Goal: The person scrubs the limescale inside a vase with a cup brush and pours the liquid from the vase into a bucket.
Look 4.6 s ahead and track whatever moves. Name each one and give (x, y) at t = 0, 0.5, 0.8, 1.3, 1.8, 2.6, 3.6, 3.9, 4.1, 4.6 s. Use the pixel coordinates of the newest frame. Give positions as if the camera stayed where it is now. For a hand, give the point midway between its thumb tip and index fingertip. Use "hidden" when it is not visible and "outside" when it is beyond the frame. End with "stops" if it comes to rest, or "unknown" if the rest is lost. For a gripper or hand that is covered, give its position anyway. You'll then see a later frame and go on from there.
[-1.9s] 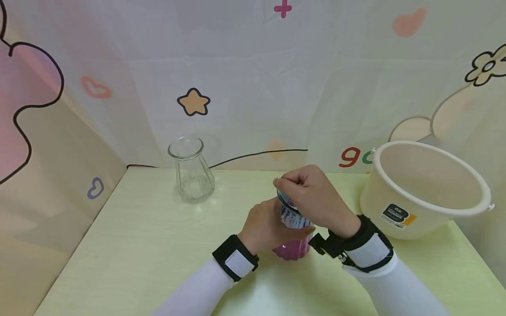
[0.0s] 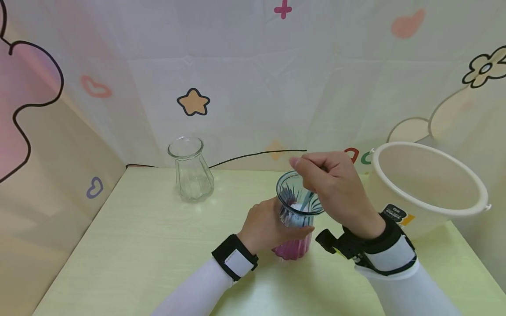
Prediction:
right hand: (305, 174) (303, 175) (299, 177) (293, 183) (285, 192) (296, 178) (302, 163) (296, 170) (294, 172) (285, 180)

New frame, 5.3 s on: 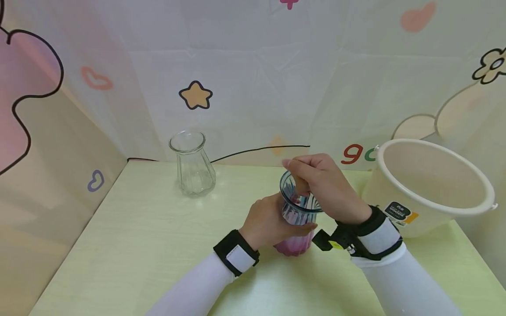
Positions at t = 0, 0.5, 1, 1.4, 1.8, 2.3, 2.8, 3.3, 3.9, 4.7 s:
cup brush with white sponge head and blue handle: (305, 201) (308, 196) (313, 190) (316, 184) (311, 188) (303, 202) (303, 201) (304, 201) (310, 186) (314, 170)
right hand: (297, 173) (310, 164) (317, 158) (320, 152) (314, 156) (293, 175) (288, 182) (294, 173) (306, 156) (312, 135)

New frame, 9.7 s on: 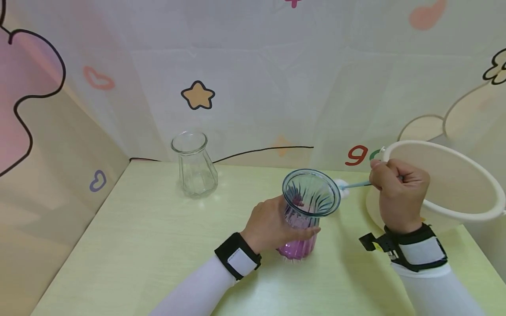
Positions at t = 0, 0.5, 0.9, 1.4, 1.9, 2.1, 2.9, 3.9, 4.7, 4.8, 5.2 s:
cup brush with white sponge head and blue handle: (367, 183) (354, 182) (352, 187) (351, 188) (351, 196) (350, 200) (349, 217) (349, 224) stops
right hand: (376, 175) (360, 179) (356, 184) (358, 176) (361, 196) (363, 204) (359, 240) (349, 236) (322, 215) (320, 213) (304, 199)

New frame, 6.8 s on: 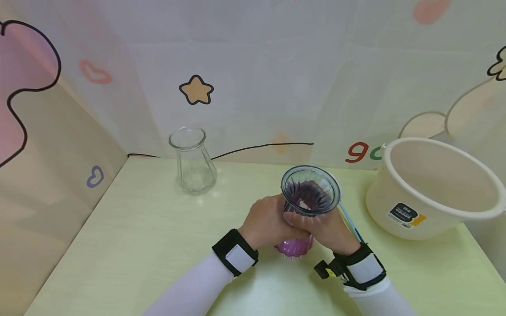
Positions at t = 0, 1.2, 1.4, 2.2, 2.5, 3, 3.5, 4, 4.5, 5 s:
blue and pink ribbed glass vase: (302, 218) (302, 218) (302, 217) (286, 211) (272, 208) (230, 193) (201, 191) (176, 189) (161, 189) (181, 189)
left hand: (306, 216) (307, 215) (307, 215) (292, 203) (277, 202) (239, 184) (211, 178) (185, 174) (170, 171) (197, 176)
right hand: (291, 197) (291, 197) (291, 196) (275, 190) (260, 190) (241, 184) (221, 185) (200, 192) (187, 197) (185, 193)

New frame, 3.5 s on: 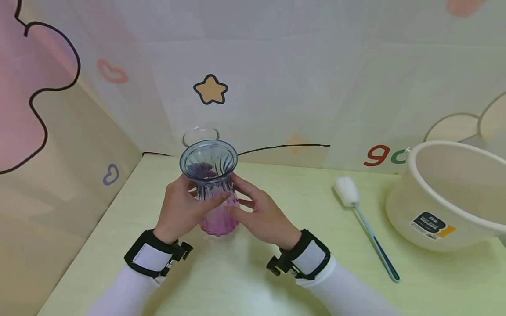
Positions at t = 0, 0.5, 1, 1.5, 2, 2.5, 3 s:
blue and pink ribbed glass vase: (214, 192) (189, 190) (174, 189) (194, 190) (222, 186) (237, 179) hidden
left hand: (224, 180) (198, 175) (184, 172) (211, 178) (218, 182) (213, 194) unknown
right hand: (234, 187) (213, 194) (200, 198) (198, 195) (219, 185) (235, 175) unknown

